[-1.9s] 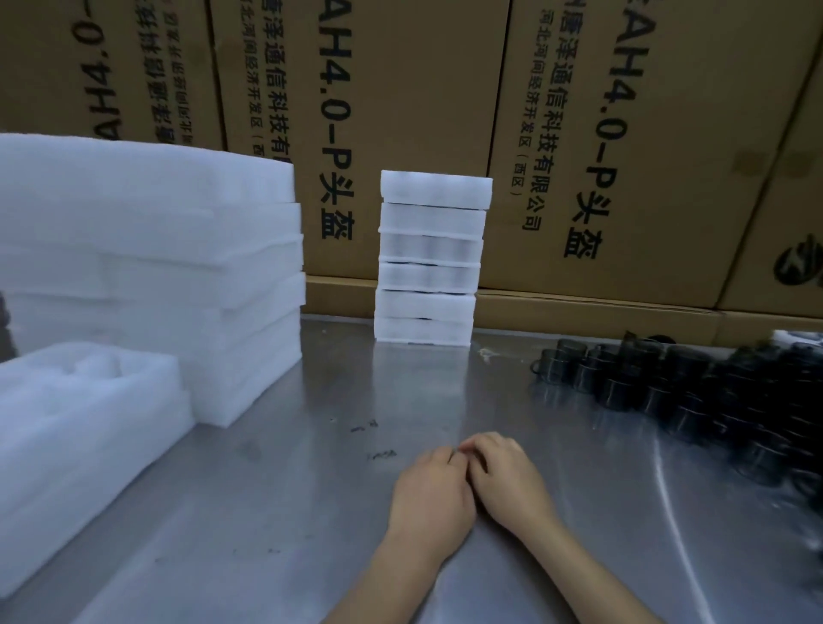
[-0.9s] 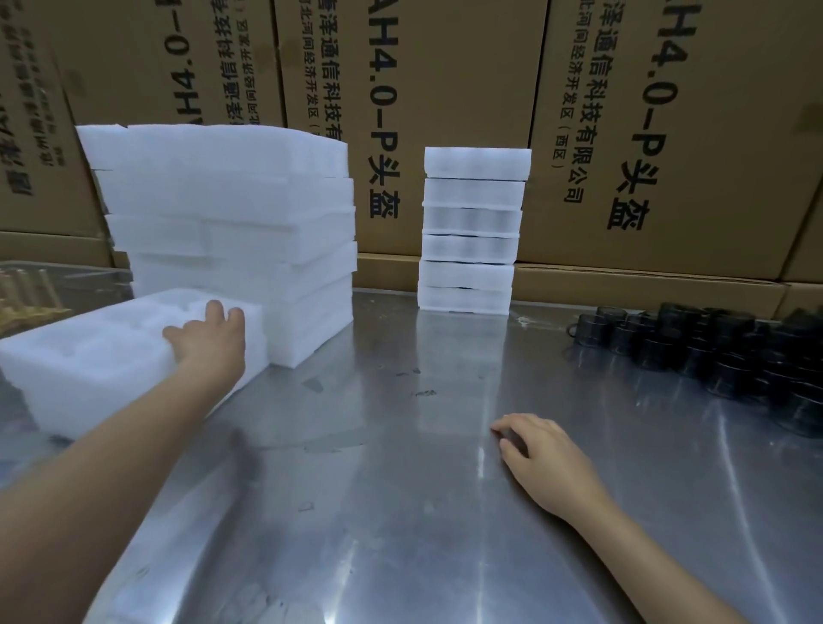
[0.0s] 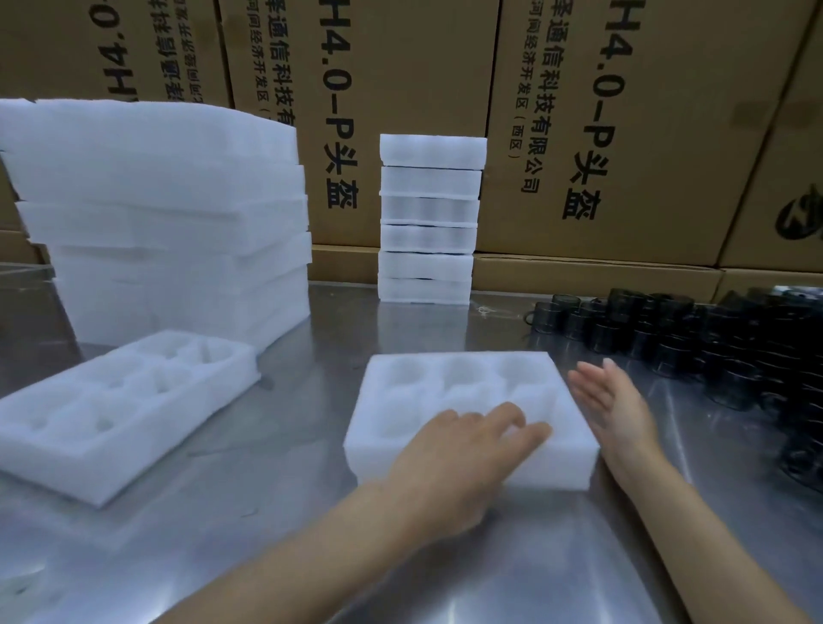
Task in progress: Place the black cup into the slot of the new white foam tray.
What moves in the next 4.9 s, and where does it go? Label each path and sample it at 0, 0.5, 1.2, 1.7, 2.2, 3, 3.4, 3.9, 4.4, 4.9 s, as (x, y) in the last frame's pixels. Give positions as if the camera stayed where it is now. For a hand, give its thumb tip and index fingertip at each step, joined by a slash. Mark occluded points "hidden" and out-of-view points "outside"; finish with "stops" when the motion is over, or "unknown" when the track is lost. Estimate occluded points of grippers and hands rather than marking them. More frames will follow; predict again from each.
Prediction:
white six-slot foam tray: (468, 414) (475, 424) (503, 422) (510, 423) (515, 423) (526, 427) stops
black translucent glass cup: hidden hidden (649, 345) (657, 353) (645, 340) (455, 365) (457, 365) (458, 369) (451, 376) (451, 376)
left hand: (491, 463)/(543, 416) (379, 346)/(404, 363) (414, 369)/(421, 357) (418, 373)/(427, 360) (418, 374)/(423, 358) (421, 378)/(433, 358) (426, 362)/(436, 336) (432, 362)/(447, 351) (428, 382)/(445, 361) (436, 393)/(448, 362)
right hand: (595, 361)/(569, 364) (570, 362)/(550, 373) (645, 364)/(663, 345) (646, 369)/(659, 362) (617, 334)/(648, 322) (433, 341)/(471, 354) (478, 336)/(458, 351) (465, 380)/(449, 362) (458, 375)/(436, 365) (453, 372)/(446, 352)

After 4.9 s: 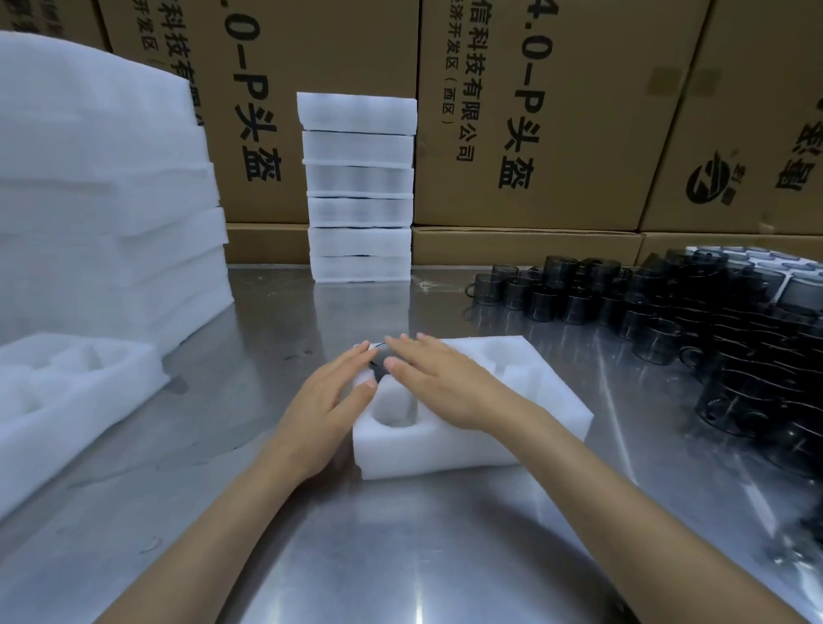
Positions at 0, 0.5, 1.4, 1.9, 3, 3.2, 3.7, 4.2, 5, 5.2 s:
black translucent glass cup: hidden hidden (559, 271) (579, 306) (453, 341) (455, 340) (456, 351) stops
left hand: (371, 380)/(383, 345) (377, 386)/(394, 343) (383, 384)/(397, 346) (377, 386)/(398, 350) (376, 387)/(396, 349) (377, 387)/(396, 349) (394, 373)/(409, 329) (441, 375)/(452, 347) (387, 370)/(382, 324) (385, 369)/(379, 320)
right hand: (389, 355)/(381, 334) (547, 318)/(565, 299) (554, 284)/(557, 280) (564, 295)/(578, 323) (451, 342)/(461, 351) (464, 341)/(454, 341) (474, 338)/(450, 323) (479, 356)/(452, 340) (529, 324)/(541, 289) (525, 319)/(543, 309)

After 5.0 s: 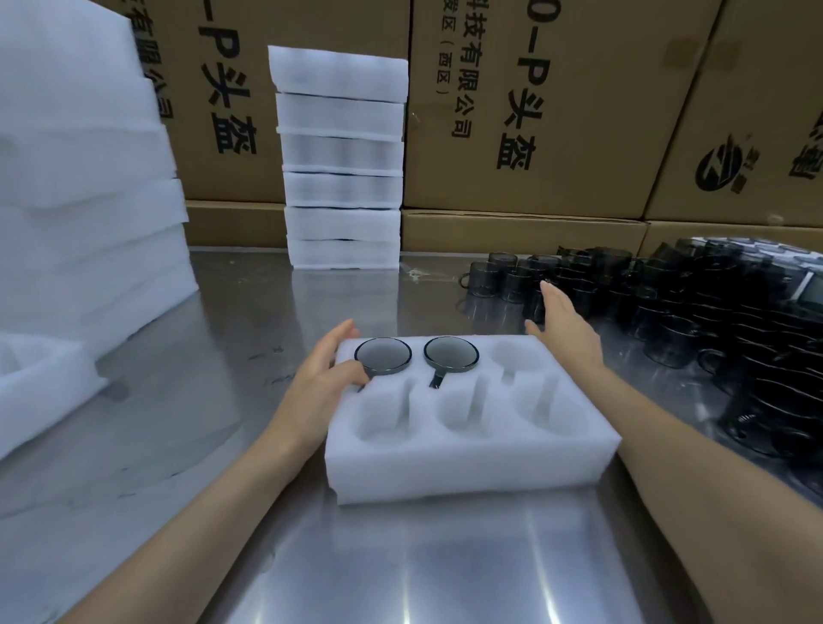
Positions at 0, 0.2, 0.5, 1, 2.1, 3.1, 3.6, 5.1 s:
black translucent glass cup: (543, 306) (550, 310) (562, 336) (546, 317) (506, 358) stops
black translucent glass cup: hidden hidden hidden hidden hidden (621, 357) (594, 317) (362, 426)
left hand: (365, 377)/(362, 320) (364, 376)/(358, 315) (352, 379)/(348, 315) (346, 383)/(354, 315) (501, 393)/(506, 350) (400, 397)/(412, 410) (342, 350)/(384, 347) (343, 428)/(379, 424)
right hand: (530, 320)/(544, 281) (527, 314)/(546, 303) (540, 331)/(571, 352) (525, 340)/(545, 275) (518, 353)/(497, 319) (599, 353)/(608, 334) (584, 314)/(595, 272) (391, 432)/(368, 376)

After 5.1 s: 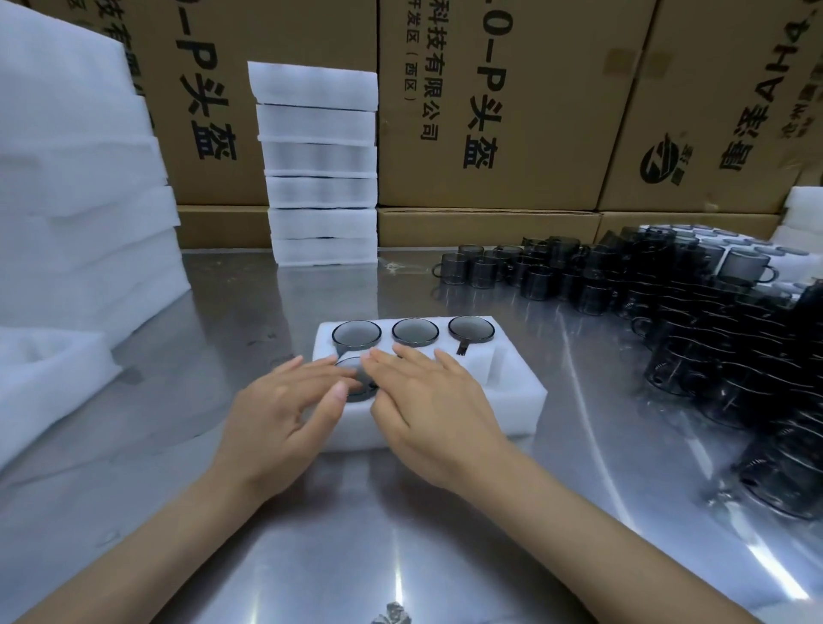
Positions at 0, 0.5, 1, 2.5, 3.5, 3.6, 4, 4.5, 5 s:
black translucent glass cup: hidden hidden (621, 333) (421, 361) (423, 372) stops
black translucent glass cup: hidden hidden hidden hidden hidden hidden hidden (604, 354) (560, 363)
left hand: (339, 380)/(367, 382) (359, 409)/(377, 359) (378, 422)/(392, 373) (401, 411)/(411, 343) (414, 430)/(407, 386) (411, 433)/(407, 381) (403, 422)/(413, 371) (406, 424)/(420, 384) (407, 422)/(418, 382)
right hand: (377, 386)/(356, 345) (523, 307)/(526, 278) (574, 348)/(608, 323) (428, 376)/(432, 390) (421, 388)/(428, 339) (420, 384)/(425, 339) (624, 366)/(657, 346) (571, 373)/(565, 332) (540, 359)/(563, 322)

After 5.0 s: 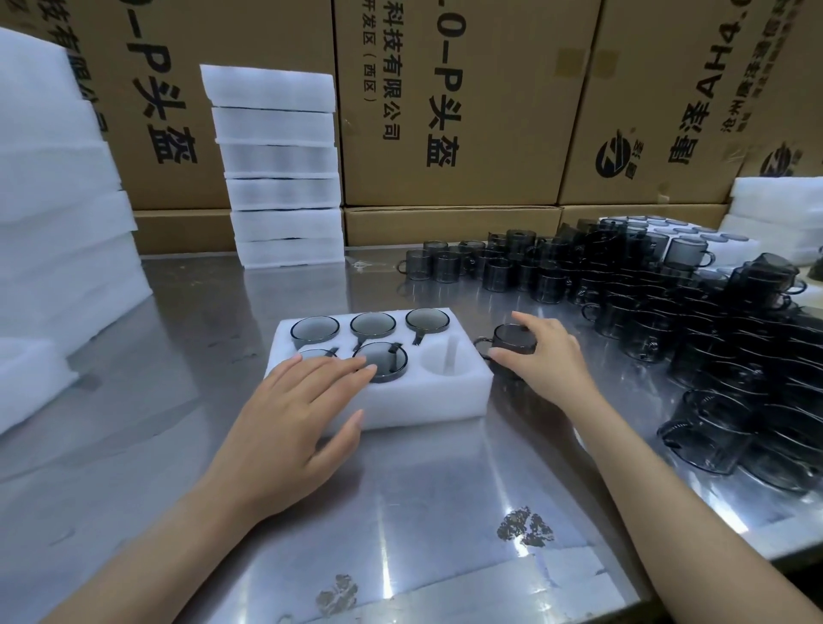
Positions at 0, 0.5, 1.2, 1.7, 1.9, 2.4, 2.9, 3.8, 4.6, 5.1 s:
white six-slot foam tray: (377, 368) (377, 368) (377, 368) (377, 368) (377, 368) (377, 368) (376, 370) (334, 277) (345, 255) (393, 253)
black translucent glass cup: (315, 331) (315, 331) (315, 331) (315, 331) (315, 331) (315, 331) (312, 328) (283, 255) (302, 241) (352, 236)
black translucent glass cup: (373, 325) (373, 325) (373, 325) (373, 325) (373, 325) (373, 325) (371, 324) (324, 249) (334, 236) (384, 235)
black translucent glass cup: (427, 320) (427, 320) (427, 320) (427, 320) (427, 320) (427, 320) (425, 320) (360, 247) (365, 233) (415, 234)
black translucent glass cup: (312, 365) (312, 365) (312, 365) (312, 365) (312, 365) (312, 365) (307, 366) (299, 266) (311, 249) (356, 244)
black translucent glass cup: (381, 360) (381, 360) (381, 360) (381, 360) (381, 360) (381, 360) (379, 361) (346, 264) (349, 246) (393, 244)
black translucent glass cup: (512, 349) (516, 322) (445, 344) (444, 345) (439, 352) (441, 355) (443, 354) (382, 255) (382, 240) (427, 242)
left hand: (357, 408)/(370, 371) (359, 409)/(371, 372) (389, 420)/(399, 373) (442, 410)/(438, 351) (433, 408)/(425, 368) (448, 409)/(439, 340) (317, 370)/(321, 362) (305, 282)/(278, 272) (306, 301)/(288, 284) (306, 311)/(288, 287)
right hand: (492, 345)/(515, 310) (489, 314)/(522, 294) (406, 356)/(431, 320) (448, 341)/(435, 303) (441, 344)/(434, 325) (443, 351)/(438, 323) (442, 354)/(429, 353) (373, 261)/(377, 281) (372, 237)/(374, 254) (413, 235)/(418, 256)

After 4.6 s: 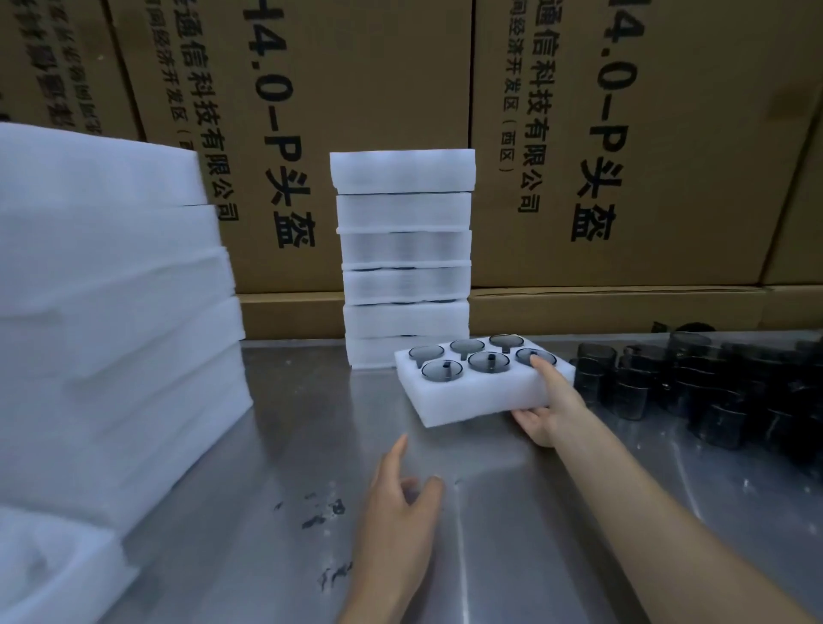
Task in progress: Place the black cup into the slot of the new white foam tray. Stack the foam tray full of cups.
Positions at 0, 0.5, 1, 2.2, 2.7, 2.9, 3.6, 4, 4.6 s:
white six-slot foam tray: (484, 377) (548, 372) (554, 371) (536, 339) stops
white six-slot foam tray: (49, 569) (49, 569) (49, 569) (49, 569) (49, 569) (49, 569) (49, 569) (49, 569) outside
black translucent glass cup: (426, 352) (488, 344) (495, 343) (485, 319) stops
black translucent glass cup: (467, 346) (531, 343) (537, 341) (520, 315) stops
black translucent glass cup: (505, 341) (573, 342) (580, 341) (555, 313) stops
black translucent glass cup: (441, 371) (498, 361) (504, 361) (493, 331) stops
black translucent glass cup: (489, 363) (546, 360) (553, 359) (532, 328) stops
black translucent glass cup: (535, 358) (599, 360) (605, 359) (571, 324) stops
left hand: (442, 477)/(412, 430) (437, 480)/(411, 433) (438, 479)/(415, 432) (463, 491)/(431, 434) (460, 494)/(430, 437) (460, 494)/(429, 435) (440, 483)/(413, 434) outside/(507, 598) outside/(14, 570)
right hand: (521, 353)/(522, 375) (580, 352)/(580, 374) (589, 351)/(596, 375) (533, 336)/(543, 358) (511, 362)/(522, 368) (504, 368)/(511, 365) (534, 443)/(530, 421) (583, 619)/(564, 552) outside

